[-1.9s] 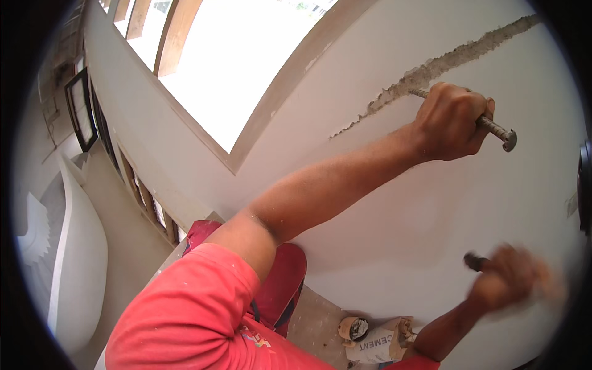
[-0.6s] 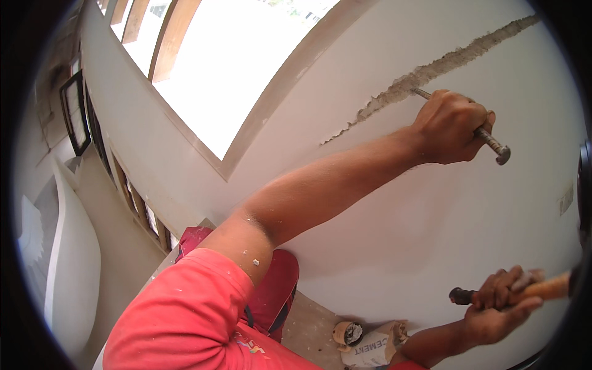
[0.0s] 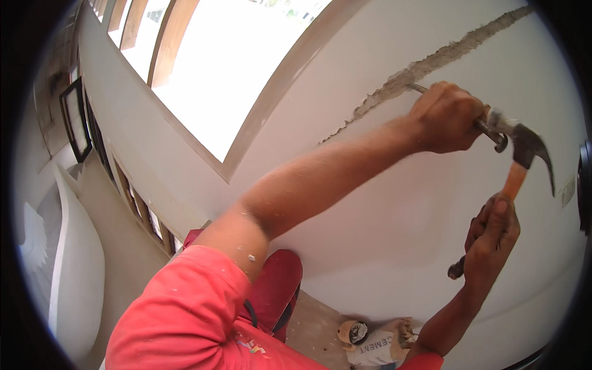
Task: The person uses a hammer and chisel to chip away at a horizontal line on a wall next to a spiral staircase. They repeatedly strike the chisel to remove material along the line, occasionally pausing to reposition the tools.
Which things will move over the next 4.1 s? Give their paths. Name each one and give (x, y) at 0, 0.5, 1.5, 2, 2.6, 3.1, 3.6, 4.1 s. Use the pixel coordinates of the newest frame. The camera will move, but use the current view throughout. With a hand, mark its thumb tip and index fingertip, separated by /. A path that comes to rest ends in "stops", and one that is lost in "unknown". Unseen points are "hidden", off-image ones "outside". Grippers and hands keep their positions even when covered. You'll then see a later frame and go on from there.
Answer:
claw hammer with orange handle: (507, 192) (536, 228) (541, 218) (558, 233) (550, 222) (548, 134) (581, 178) (548, 236)
steel chisel: (462, 113) hidden hidden hidden hidden (475, 57) (436, 53) hidden
left hand: (484, 112)/(467, 119) (468, 29)/(444, 61) (494, 58)/(453, 64) (497, 64)/(456, 68) unknown
right hand: (508, 196)/(488, 222) (555, 228)/(523, 227) (546, 149)/(539, 196) (581, 187)/(578, 216) (562, 161)/(553, 155) (555, 152)/(540, 146) (575, 181)/(551, 210) unknown

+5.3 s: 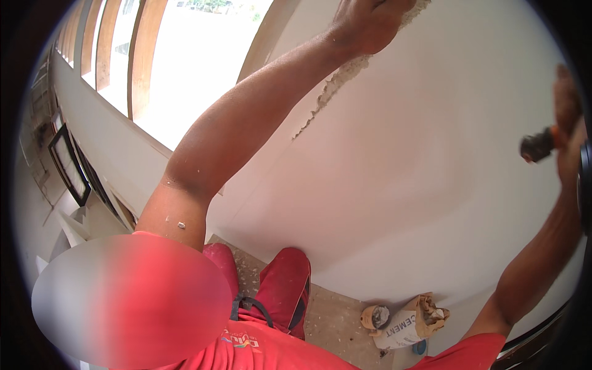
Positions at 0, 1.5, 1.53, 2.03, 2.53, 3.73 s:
claw hammer with orange handle: (558, 137) (488, 28) (500, 24) hidden (551, 137) (563, 116)
steel chisel: hidden outside outside (371, 29) outside (390, 11)
left hand: outside/(389, 17) outside/(376, 13) outside/(374, 11) outside/(362, 3) outside/(373, 21) (418, 17)/(375, 27)
right hand: (523, 43)/(516, 35) (481, 31)/(496, 71) (479, 32)/(492, 72) unknown

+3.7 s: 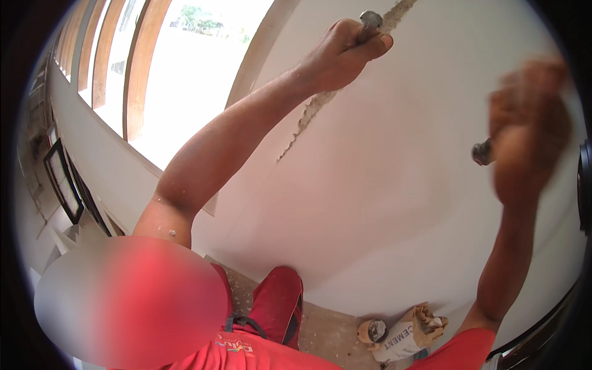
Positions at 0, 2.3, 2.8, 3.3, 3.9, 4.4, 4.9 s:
claw hammer with orange handle: (527, 106) hidden (494, 66) (513, 170) (489, 52) (334, 209) (333, 245)
steel chisel: (362, 37) hidden hidden hidden (324, 44) (311, 93) (319, 108)
left hand: (387, 39)/(349, 54) (402, 17)/(374, 39) (409, 32)/(373, 47) outside/(370, 23) (350, 30)/(340, 58) (341, 70)/(325, 92) (348, 83)/(331, 102)

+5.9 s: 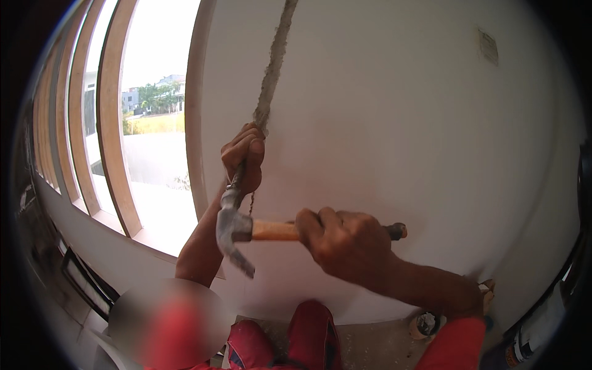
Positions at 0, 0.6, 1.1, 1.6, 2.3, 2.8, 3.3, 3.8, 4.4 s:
claw hammer with orange handle: (289, 231) (354, 210) (402, 166) (474, 205) (475, 181) (472, 166) (449, 187) (342, 129) (495, 174)
steel chisel: (240, 172) (203, 111) (226, 101) (289, 98) (297, 86) (214, 81) (246, 83) (279, 81) (277, 81)
left hand: (258, 133)/(252, 152) (190, 87)/(198, 113) (241, 75)/(242, 100) (290, 86)/(290, 92) (297, 87)/(301, 91) (206, 47)/(209, 73) (259, 64)/(243, 105) (282, 74)/(277, 90) (283, 74)/(274, 94)
right hand: (303, 226)/(322, 229) (347, 222)/(361, 211) (388, 195)/(379, 195) (380, 166)/(379, 169) (423, 149)/(409, 165) (469, 159)/(444, 191) (428, 187)/(416, 214) (345, 162)/(357, 160) (488, 144)/(465, 160)

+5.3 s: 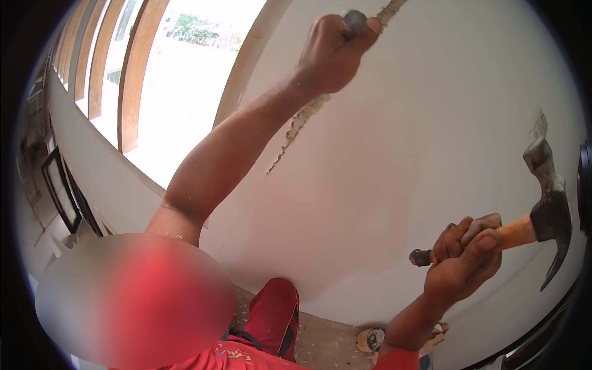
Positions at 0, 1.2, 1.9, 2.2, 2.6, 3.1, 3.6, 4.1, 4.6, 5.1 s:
claw hammer with orange handle: (509, 235) (468, 173) (501, 239) (523, 251) (471, 143) (539, 243) (538, 269) (459, 131) (539, 236) (514, 228)
steel chisel: (350, 32) (363, 38) (374, 29) (413, 56) (408, 58) (342, 25) (399, 46) (398, 52) outside (387, 48)
left hand: (375, 26)/(352, 49) (379, 38)/(370, 54) (393, 30)/(368, 49) (421, 56)/(401, 65) (424, 59)/(403, 66) outside/(339, 1) (410, 40)/(391, 52) (413, 53)/(398, 62) outside/(355, 3) (410, 41)/(394, 52)
right hand: (502, 238)/(470, 254) (457, 174)/(444, 200) (502, 249)/(468, 245) (515, 241)/(496, 220) (498, 189)/(473, 176) (542, 243)/(499, 246) (533, 235)/(492, 233) (466, 156)/(458, 177) (539, 228)/(503, 242) (476, 185)/(459, 202)

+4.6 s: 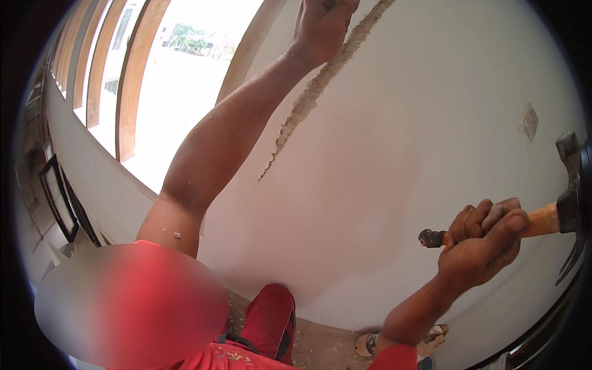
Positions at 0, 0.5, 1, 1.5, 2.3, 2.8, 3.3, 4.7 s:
claw hammer with orange handle: (529, 224) (499, 216) (445, 125) (384, 265) (252, 257) (142, 273) hidden (108, 210)
steel chisel: (329, 7) (366, 52) (374, 51) (251, 89) (208, 253) (156, 267) outside (181, 183)
left hand: outside/(335, 10) (387, 44)/(373, 56) (380, 43)/(375, 54) (274, 61)/(258, 85) (213, 237)/(229, 242) (128, 229)/(129, 239) unknown
right hand: (529, 215)/(492, 233) (455, 175)/(442, 195) (425, 135)/(417, 158) (383, 268)/(370, 277) (254, 258)/(245, 267) (168, 254)/(158, 257) outside (166, 189)/(163, 189)

